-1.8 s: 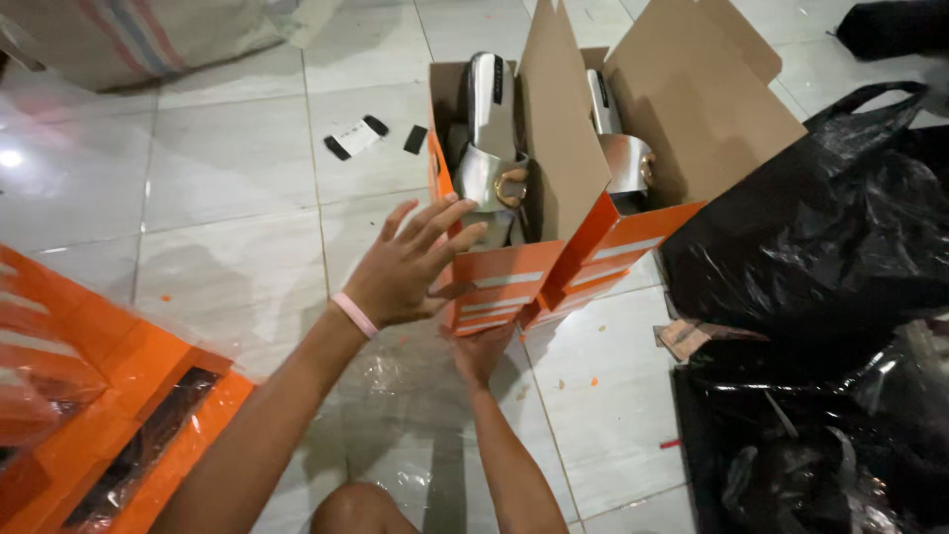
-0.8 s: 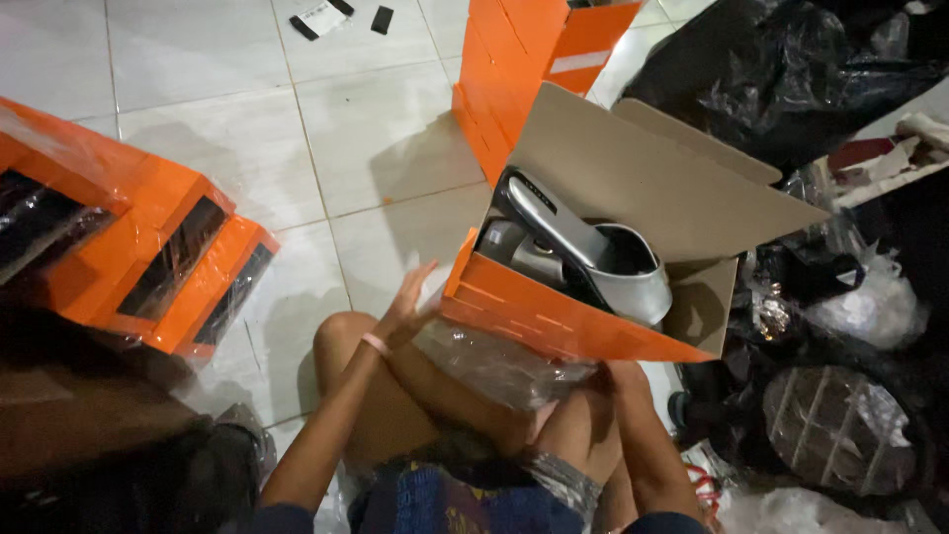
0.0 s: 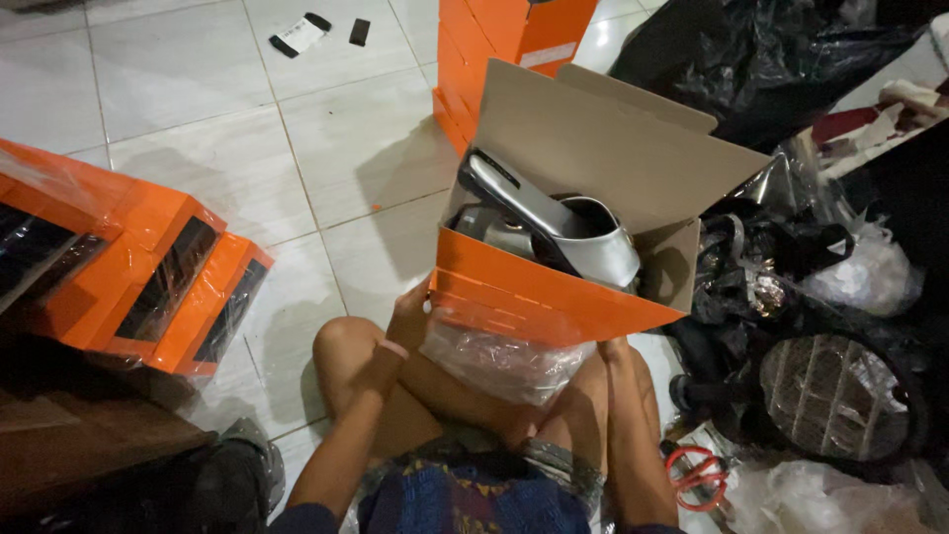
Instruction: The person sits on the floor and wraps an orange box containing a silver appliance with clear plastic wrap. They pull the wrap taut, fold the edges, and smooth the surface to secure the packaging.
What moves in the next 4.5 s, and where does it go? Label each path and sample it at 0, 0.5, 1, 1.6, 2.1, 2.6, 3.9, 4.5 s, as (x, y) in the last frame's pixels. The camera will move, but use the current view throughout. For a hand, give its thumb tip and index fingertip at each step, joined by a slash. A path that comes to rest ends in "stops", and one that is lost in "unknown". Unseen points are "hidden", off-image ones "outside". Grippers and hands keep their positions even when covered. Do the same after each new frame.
clear plastic wrap bag: (501, 363) (501, 363) (501, 363) (501, 363) (501, 363) (501, 363) (506, 360) (520, 355)
left hand: (455, 305)/(442, 259) (447, 287)/(418, 223) (483, 268)/(449, 253) (471, 240)/(502, 211) (531, 302)/(546, 277) (520, 158)/(513, 94) (423, 304)/(442, 299) (412, 232)/(422, 254)
right hand: (602, 291)/(589, 270) (633, 285)/(632, 266) (622, 304)/(632, 278) (626, 297)/(643, 281) (630, 294)/(635, 279) (629, 299)/(632, 284) (704, 399)/(703, 388) (688, 372)/(683, 373)

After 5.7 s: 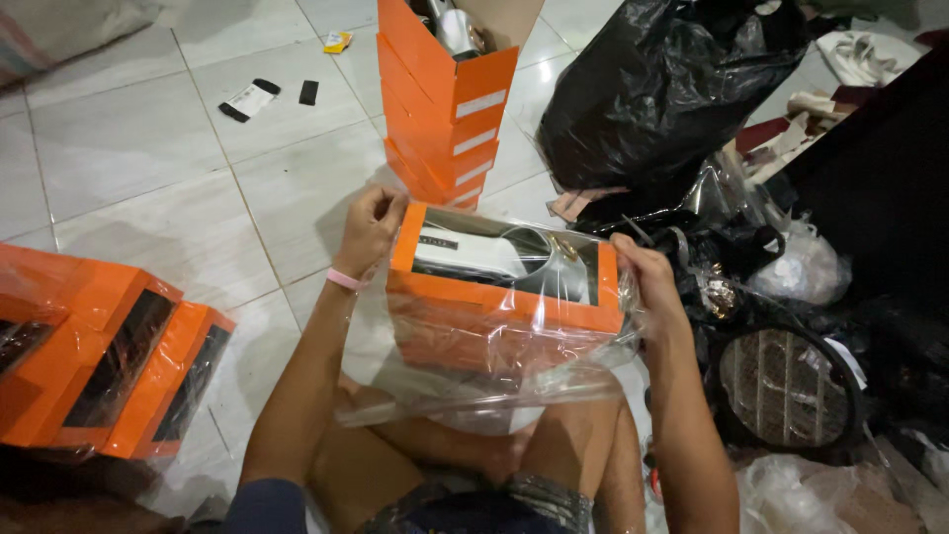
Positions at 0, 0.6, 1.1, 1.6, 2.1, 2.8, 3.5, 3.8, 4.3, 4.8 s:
clear plastic wrap bag: (501, 319) (495, 319) (503, 311) (496, 324) (552, 160) (510, 263) (508, 275) (514, 286) (526, 278) (522, 269)
left hand: (406, 196)/(405, 208) (404, 203)/(405, 223) (412, 234)/(407, 223) (394, 307)/(348, 266) (415, 96)/(397, 105) (410, 239)/(409, 218) (391, 271)/(401, 235) (404, 264)/(405, 233) (415, 250)/(417, 231) (412, 235)/(414, 216)
right hand: (620, 239)/(614, 252) (615, 244)/(591, 253) (606, 265)/(589, 261) (618, 369)/(686, 333) (667, 163)/(656, 164) (605, 280)/(597, 274) (606, 294)/(604, 266) (623, 318)/(601, 306) (603, 319)/(596, 318) (635, 274)/(633, 250)

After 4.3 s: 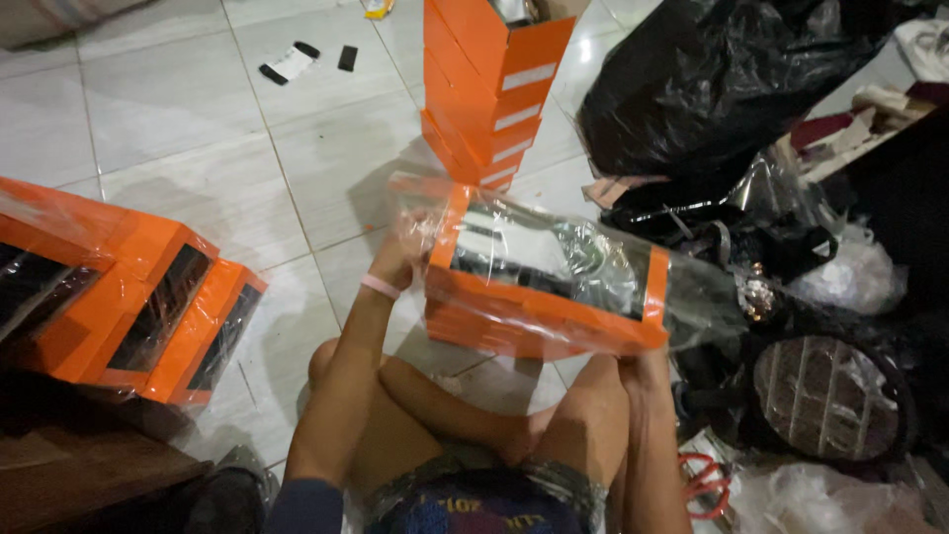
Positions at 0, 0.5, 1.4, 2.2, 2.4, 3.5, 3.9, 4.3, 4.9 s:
clear plastic wrap bag: (556, 264) (554, 254) (539, 269) (539, 268) (539, 267) (545, 251) (539, 253) (539, 245) (527, 269)
left hand: (446, 227)/(450, 207) (445, 211)/(448, 192) (431, 246)/(438, 238) (412, 270)/(425, 279) (418, 273)/(424, 279) (455, 204)/(455, 215) (453, 197)/(450, 215) (445, 173)/(459, 176) (413, 293)/(425, 286)
right hand: (632, 312)/(625, 311) (674, 268)/(674, 244) (639, 316)/(633, 306) (660, 332)/(644, 327) (647, 331)/(635, 335) (637, 257)/(613, 252) (628, 258)/(615, 256) (627, 261)/(599, 256) (621, 335)/(605, 323)

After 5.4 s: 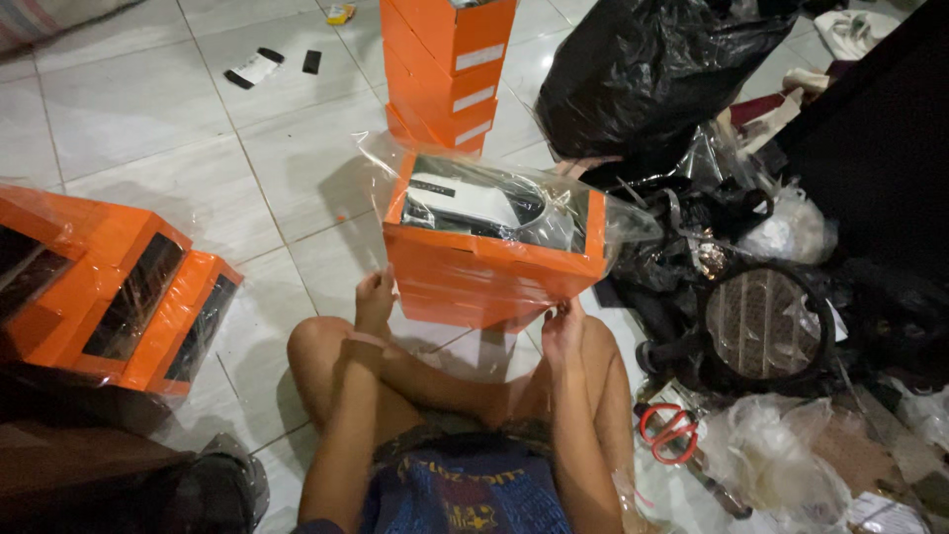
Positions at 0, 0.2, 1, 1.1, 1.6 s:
left hand: (393, 248)/(402, 263) (395, 254)/(399, 271) (427, 209)/(422, 227) (412, 219)/(420, 223) (314, 106)/(399, 130)
right hand: (573, 272)/(563, 264) (567, 278)/(559, 271) (576, 218)/(551, 211) (575, 232)/(552, 228) (675, 214)/(623, 198)

